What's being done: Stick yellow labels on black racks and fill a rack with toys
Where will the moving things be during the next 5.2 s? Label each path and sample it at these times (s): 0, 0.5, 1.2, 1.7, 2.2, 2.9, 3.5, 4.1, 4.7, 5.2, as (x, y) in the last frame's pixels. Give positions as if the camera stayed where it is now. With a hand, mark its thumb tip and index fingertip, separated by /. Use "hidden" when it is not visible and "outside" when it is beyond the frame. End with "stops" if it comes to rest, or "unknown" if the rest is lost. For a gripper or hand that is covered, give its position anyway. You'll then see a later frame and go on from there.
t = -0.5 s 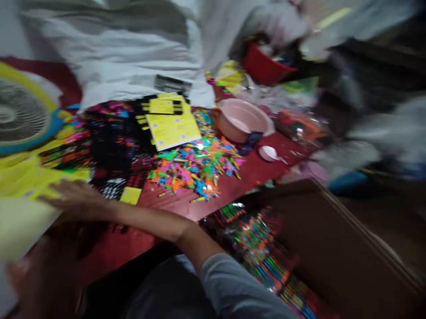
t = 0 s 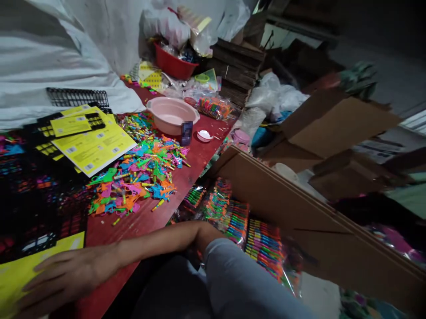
yellow label backing sheet: outside (68, 303) outside outside outside outside stops
black plastic rack: hidden hidden hidden hidden hidden (36, 251) (65, 293) (80, 281) (84, 280) (86, 281)
yellow label: hidden (62, 250) (28, 310) (18, 283) (73, 201) (78, 214) (47, 279) (47, 288) (51, 287) (59, 288)

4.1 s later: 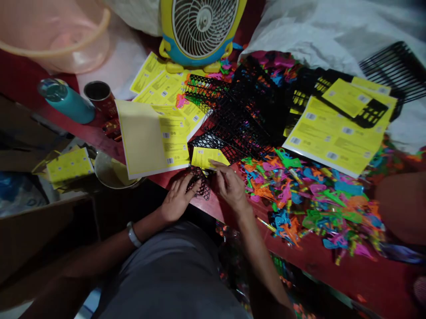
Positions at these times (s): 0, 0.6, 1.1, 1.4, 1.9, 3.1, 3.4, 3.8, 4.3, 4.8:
black plastic rack: (202, 172) (202, 173) (202, 175) (201, 176) (201, 172) (368, 101) stops
yellow label: (205, 158) (205, 159) (203, 163) (200, 163) (203, 161) (375, 100) stops
yellow label: hidden hidden hidden hidden hidden (174, 120) (173, 113) (178, 123) (177, 114) (232, 98)
left hand: (188, 192)/(202, 181) (188, 192)/(201, 182) (189, 192)/(200, 182) (186, 192)/(200, 182) (186, 191)/(192, 177) (146, 153)/(128, 135) (148, 150)/(130, 133) (145, 147)/(130, 125) (134, 138)/(131, 131) (122, 134)/(123, 141)
right hand: (217, 174)/(210, 169) (213, 175)/(207, 169) (207, 176)/(202, 167) (198, 168)/(196, 159) (191, 194)/(185, 176) (179, 144)/(189, 129) (172, 131)/(185, 123) (172, 120)/(172, 114) (167, 112)/(163, 116) (256, 96)/(251, 108)

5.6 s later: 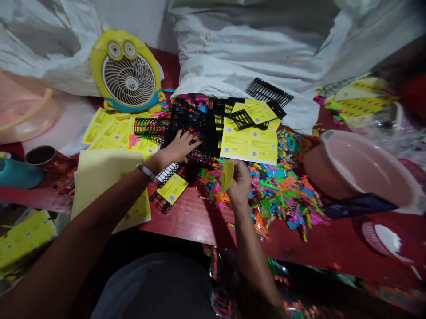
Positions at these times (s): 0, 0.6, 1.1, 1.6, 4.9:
black plastic rack: (186, 137) (184, 173) (180, 239) (170, 221) (152, 219)
yellow label: (228, 174) (204, 169) (182, 170) (173, 195) (153, 203)
right hand: (222, 166)/(224, 166) (214, 159)/(212, 154) (193, 160)/(189, 156) (187, 188)/(181, 182) (163, 280)/(155, 236)

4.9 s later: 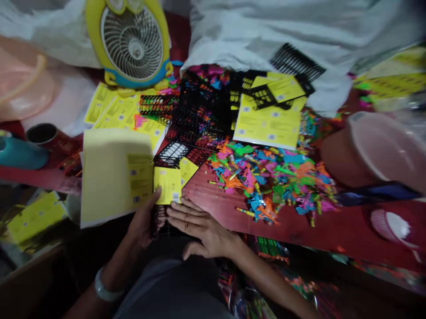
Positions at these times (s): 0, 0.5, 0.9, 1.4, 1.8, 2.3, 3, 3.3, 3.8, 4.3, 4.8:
yellow label backing sheet: (118, 175) (118, 175) (118, 175) (125, 170) (130, 146) (156, 180) (164, 174) (167, 176) (137, 173) (117, 151) (119, 159)
black plastic rack: (165, 202) (172, 173) (277, 89) stops
yellow label: (167, 185) (171, 169) (281, 89) stops
yellow label: (141, 167) (141, 167) (141, 167) (145, 168) (155, 169) (157, 201) (160, 194) (162, 201) (180, 190) (223, 183) (234, 186)
yellow label: (141, 194) (141, 194) (141, 194) (145, 192) (134, 187) (175, 187) (183, 183) (188, 188) (167, 167) hidden hidden
left hand: (165, 190)/(169, 199) (186, 192)/(183, 170) (121, 177)/(87, 161) (108, 178)/(98, 157) (108, 163)/(78, 140) (142, 170)/(144, 173) (150, 170)/(143, 183) (152, 169)/(146, 182) (121, 162)/(120, 169) (149, 143)/(151, 121) (186, 148)/(197, 126)
right hand: (176, 258)/(169, 218) (191, 185)/(192, 189) (208, 131)/(210, 123) (130, 141)/(134, 125) (169, 122)/(177, 127) (197, 155)/(200, 149) (152, 193)/(146, 194) (154, 195)/(146, 198) (207, 183)/(206, 184) (231, 164)/(231, 167) (241, 166)/(239, 169)

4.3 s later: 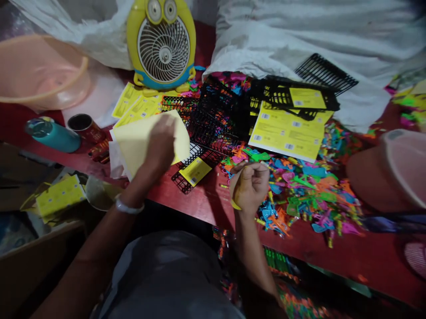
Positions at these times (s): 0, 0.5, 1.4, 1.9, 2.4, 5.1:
black plastic rack: hidden (211, 122) (227, 110) (211, 149) (207, 156) (290, 84)
yellow label: (238, 184) (247, 190) (253, 180) (228, 142) (219, 144) (288, 84)
left hand: (169, 139)/(174, 119) (201, 148)/(215, 128) (212, 124)/(216, 123) (212, 130)/(224, 146) (202, 141)/(223, 150) unknown
right hand: (249, 166)/(248, 170) (258, 170)/(256, 173) (268, 159)/(271, 161) (235, 132)/(256, 120) (219, 136)/(237, 122) (160, 182)/(157, 158)

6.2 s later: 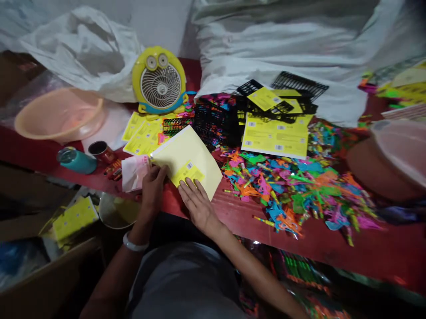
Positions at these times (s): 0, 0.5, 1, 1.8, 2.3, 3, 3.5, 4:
yellow label backing sheet: (188, 165) (195, 185) (200, 187) hidden hidden hidden hidden hidden
yellow label: (188, 175) (182, 200) (183, 198) (239, 193) (226, 190) (226, 187) (245, 186) (208, 172)
black plastic rack: hidden hidden hidden hidden hidden hidden (206, 130) (197, 180)
left hand: (169, 165)/(169, 170) (180, 170)/(174, 183) (181, 170)/(173, 183) unknown
right hand: (187, 203)/(178, 188) (179, 186)/(173, 181) (185, 189)/(177, 191) (242, 179)/(243, 179) (228, 178)/(234, 177) (227, 177)/(231, 175) (239, 177)/(243, 174) (205, 173)/(218, 166)

